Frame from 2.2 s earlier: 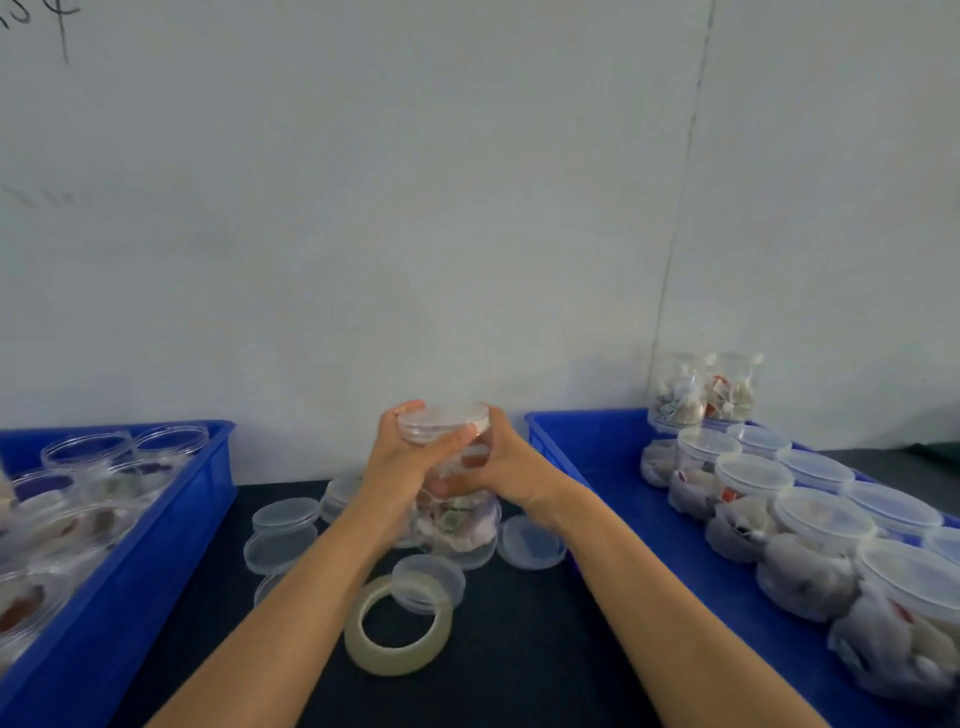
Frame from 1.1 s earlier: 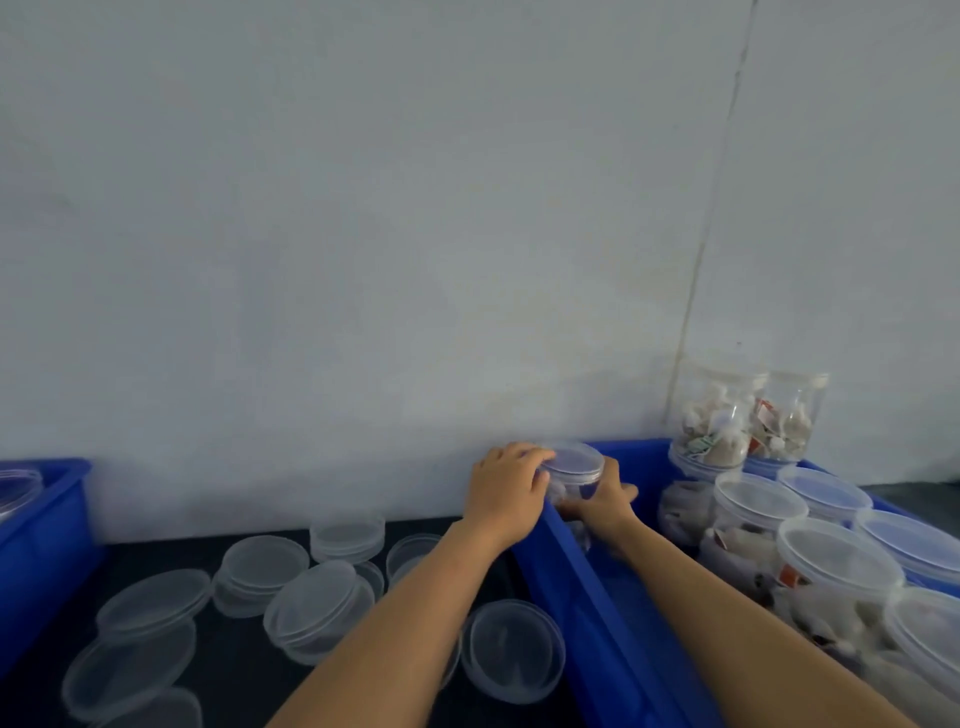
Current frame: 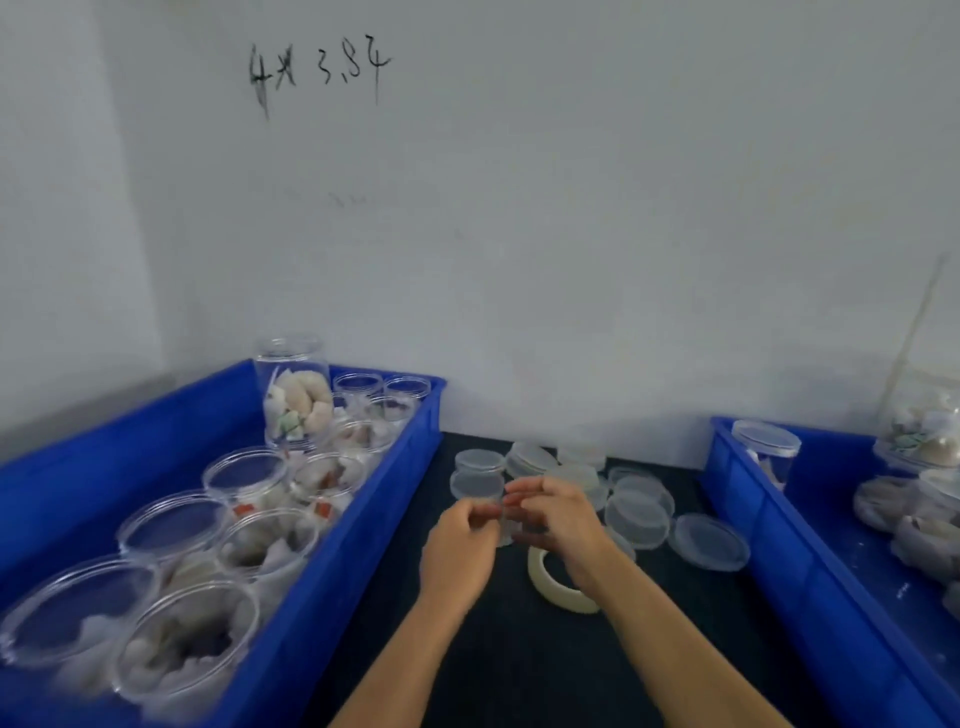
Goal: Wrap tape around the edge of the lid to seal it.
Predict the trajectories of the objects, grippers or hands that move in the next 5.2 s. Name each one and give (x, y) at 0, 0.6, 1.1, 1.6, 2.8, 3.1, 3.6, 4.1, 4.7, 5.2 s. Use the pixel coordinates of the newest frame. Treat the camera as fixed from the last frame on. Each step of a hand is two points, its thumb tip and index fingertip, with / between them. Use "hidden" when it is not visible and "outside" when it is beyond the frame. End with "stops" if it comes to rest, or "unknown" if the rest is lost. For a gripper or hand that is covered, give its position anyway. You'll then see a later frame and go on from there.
clear plastic jar of tea bags: (295, 395) (295, 395) (290, 379) (416, 337) (499, 515) (511, 519) (523, 529) (528, 536) (522, 550) (530, 558)
translucent round plastic lid: (618, 546) (618, 546) (618, 546) (618, 546) (618, 546) (604, 536) (582, 493) (563, 509) (573, 536) (577, 547)
left hand: (495, 513)/(506, 505) (290, 393)/(221, 379) (313, 404)/(261, 382) (434, 380)/(383, 329) (531, 565)/(485, 501) (534, 575)/(495, 493) (541, 584)/(507, 493) (548, 597)/(503, 486) (512, 537)/(523, 535) (504, 522)/(544, 556)
right hand: (524, 510)/(507, 496) (349, 419)/(348, 397) (307, 410)/(323, 382) (436, 380)/(444, 338) (584, 527)/(600, 495) (567, 530)/(636, 505) (574, 470)/(577, 464) (543, 512)/(549, 475) (575, 528)/(569, 487) (566, 536)/(554, 494)

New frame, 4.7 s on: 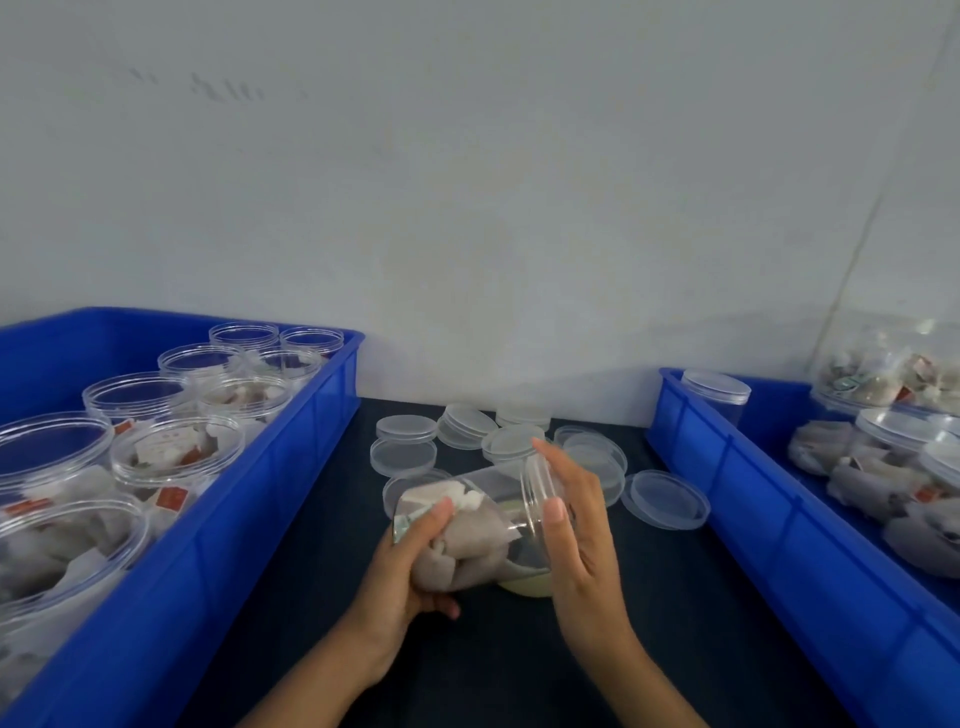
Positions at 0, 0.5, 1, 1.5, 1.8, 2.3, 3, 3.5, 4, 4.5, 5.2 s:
clear plastic jar of tea bags: (473, 527) (484, 536) (481, 526) (480, 534) (493, 535) (493, 528) (492, 532) (488, 519) (474, 521) (429, 499) (425, 500)
translucent round plastic lid: (543, 503) (550, 516) (560, 509) (551, 508) (566, 526) (566, 515) (569, 515) (565, 495) (506, 486) (429, 443) (424, 458)
roll of clear yellowish tape: (530, 576) (530, 576) (530, 576) (530, 576) (530, 576) (530, 576) (530, 576) (530, 576) (530, 576) (529, 543) (526, 535)
left hand: (460, 511)/(471, 508) (449, 492)/(500, 532) (465, 523)/(462, 489) (461, 507)/(488, 504) (484, 547)/(455, 481) (480, 540)/(459, 485) (474, 536)/(467, 485) (478, 533)/(475, 477) (497, 593)/(449, 486) (471, 559)/(396, 505) (510, 565)/(511, 517)
right hand: (546, 492)/(534, 440) (535, 503)/(515, 450) (551, 472)/(545, 426) (544, 494)/(528, 435) (558, 477)/(538, 446) (580, 447)/(560, 412) (556, 470)/(543, 441) (549, 490)/(554, 434) (469, 548)/(527, 425) (487, 575)/(495, 528) (511, 555)/(494, 548)

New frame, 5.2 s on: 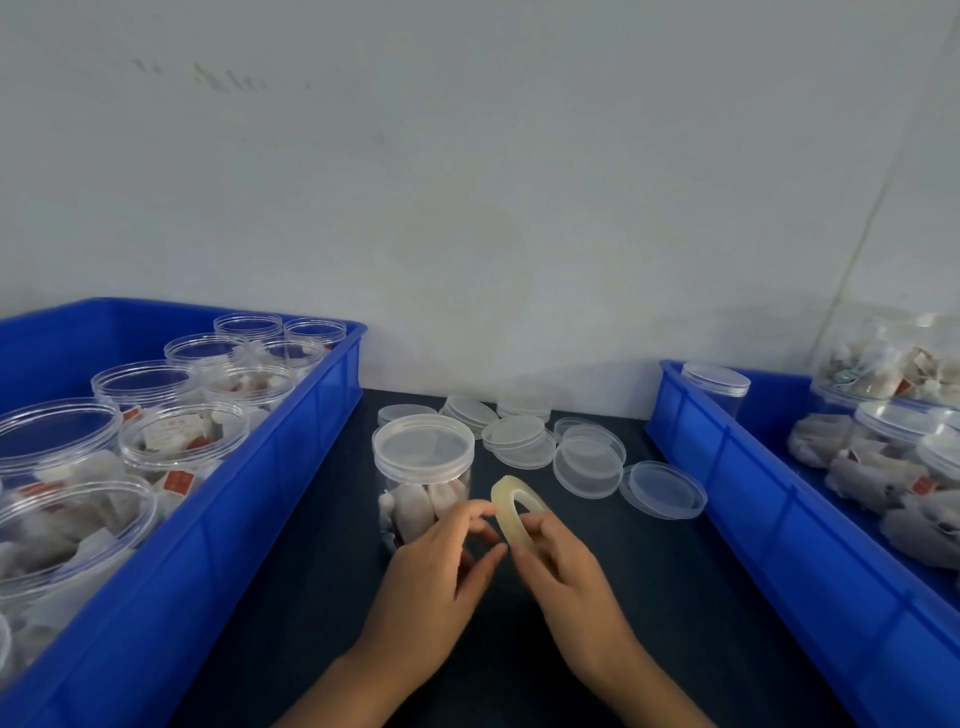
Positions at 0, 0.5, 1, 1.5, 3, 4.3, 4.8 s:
clear plastic jar of tea bags: (425, 488) (425, 488) (425, 488) (425, 488) (447, 534) (443, 535) (430, 537)
translucent round plastic lid: (423, 446) (423, 446) (423, 446) (423, 446) (444, 454) (434, 458) (432, 459)
roll of clear yellowish tape: (523, 519) (536, 530) (532, 536) (545, 535) (512, 467) (495, 463) (519, 469)
left hand: (508, 549)/(509, 503) (506, 555)/(503, 552) (489, 542)/(494, 547) (490, 534)/(501, 521) (469, 496)/(430, 421) (455, 470)/(424, 445) (444, 469)/(420, 444)
right hand: (509, 540)/(492, 533) (502, 572)/(485, 556) (500, 557)/(495, 519) (500, 556)/(477, 531) (470, 467)/(466, 486) (462, 459)/(470, 481) (504, 456)/(495, 430)

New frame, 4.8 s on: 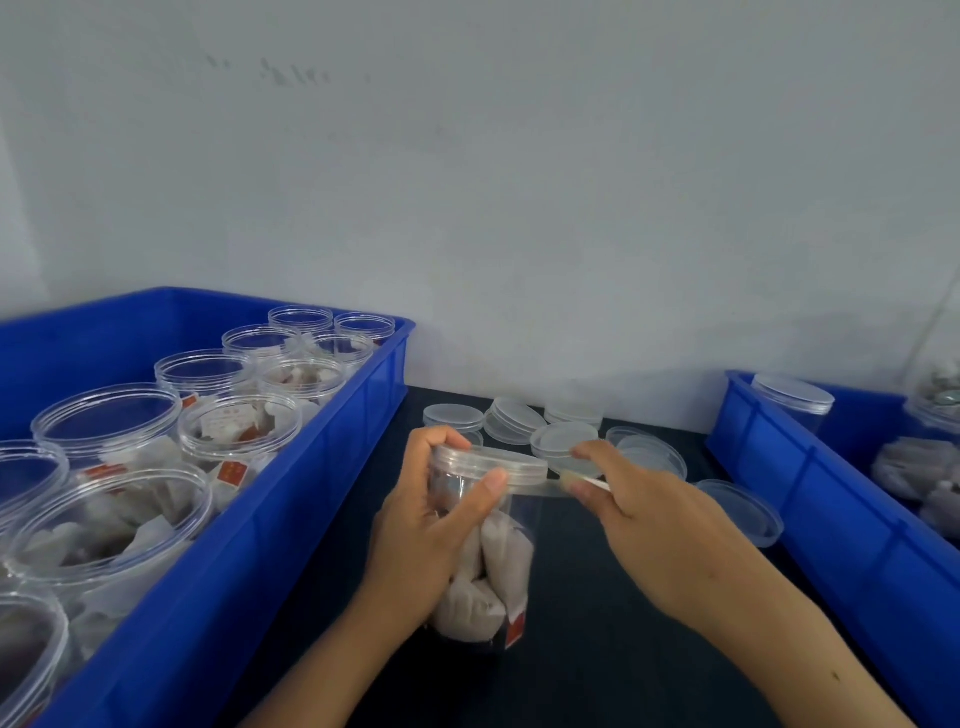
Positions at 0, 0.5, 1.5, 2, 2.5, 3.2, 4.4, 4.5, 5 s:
translucent round plastic lid: (489, 465) (504, 469) (478, 463) (484, 462) (490, 474) (492, 467) (500, 471) (501, 474) (507, 477)
roll of clear yellowish tape: (594, 485) (583, 482) hidden hidden hidden hidden hidden hidden (584, 534)
left hand: (506, 479)/(477, 449) (501, 484)/(479, 441) (526, 496)/(464, 449) (508, 497)/(489, 457) (504, 490)/(468, 454) (474, 471)/(440, 464) (512, 492)/(462, 458) (513, 496)/(468, 463) (500, 492)/(482, 482)
right hand: (568, 468)/(557, 438) (560, 469)/(539, 431) (524, 490)/(517, 458) (545, 487)/(543, 474) (541, 481)/(528, 436) (529, 469)/(522, 435) (563, 480)/(552, 443) (558, 477)/(553, 444) (550, 480)/(529, 455)

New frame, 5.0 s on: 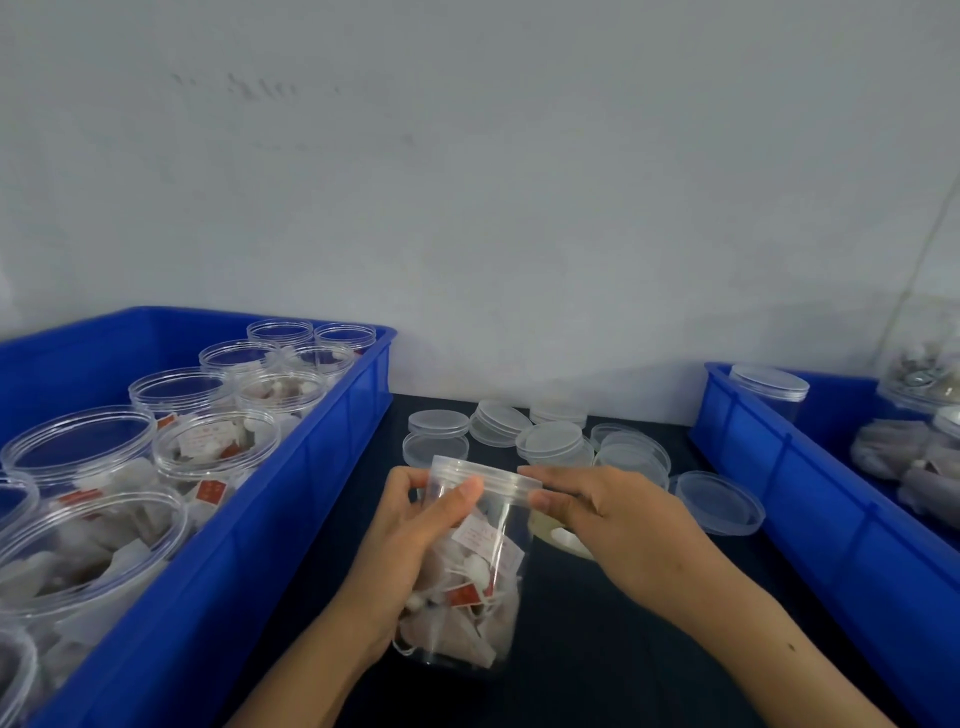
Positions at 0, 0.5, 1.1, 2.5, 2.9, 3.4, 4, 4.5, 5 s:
clear plastic jar of tea bags: (470, 567) (457, 560) (453, 563) (456, 574) (451, 568) (463, 578) (478, 581) (464, 565) (449, 558)
translucent round plastic lid: (486, 480) (468, 481) (459, 477) (460, 483) (455, 478) (471, 485) (490, 487) (476, 486) (458, 475)
roll of clear yellowish tape: (564, 533) (521, 526) (552, 502) hidden hidden (563, 500) (609, 560) (546, 551) (567, 558)
left hand: (477, 496)/(463, 487) (516, 504)/(455, 471) (484, 490)/(445, 468) (512, 513)/(437, 452) (505, 503)/(437, 445) (499, 522)/(457, 455) (492, 502)/(479, 480) (539, 532)/(466, 453) (496, 516)/(445, 454)
right hand: (528, 481)/(508, 457) (509, 492)/(489, 442) (526, 490)/(521, 484) (507, 497)/(507, 438) (515, 487)/(505, 475) (536, 495)/(511, 464) (540, 505)/(507, 471) (524, 504)/(497, 456) (517, 492)/(535, 534)

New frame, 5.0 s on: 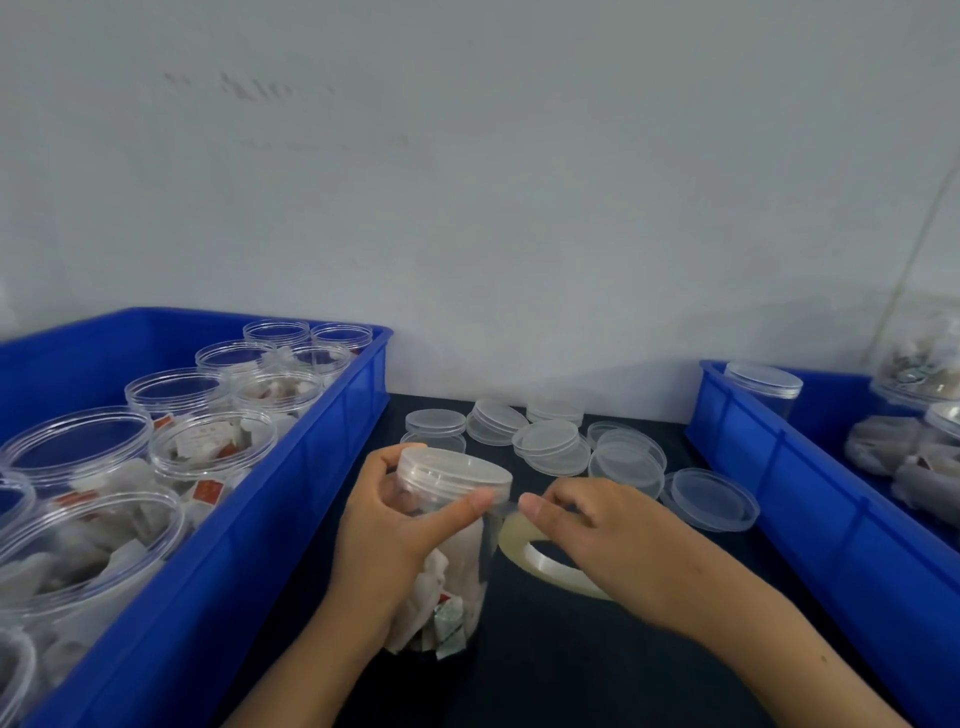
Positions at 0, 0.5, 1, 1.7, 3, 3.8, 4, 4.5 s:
clear plastic jar of tea bags: (446, 555) (456, 568) (469, 560) (449, 561) (471, 578) (470, 564) (477, 544) (475, 553)
translucent round plastic lid: (454, 473) (467, 482) (481, 476) (455, 475) (472, 489) (500, 510) (496, 493) (503, 495)
roll of clear yellowish tape: (562, 554) (544, 490) (536, 496) (523, 507) hidden (567, 556) (561, 546) (569, 543)
left hand: (492, 514)/(441, 452) (501, 511)/(451, 461) (480, 478)/(475, 471) (488, 514)/(450, 453) (539, 549)/(444, 417) (556, 599)/(487, 457) (544, 570)/(485, 440) (561, 576)/(486, 430)
right hand: (513, 489)/(531, 531) (533, 486)/(557, 526) (521, 483)/(550, 522) (513, 491)/(560, 547) (523, 489)/(559, 537) (548, 575)/(563, 586) (541, 566)/(556, 580) (541, 543)/(558, 580)

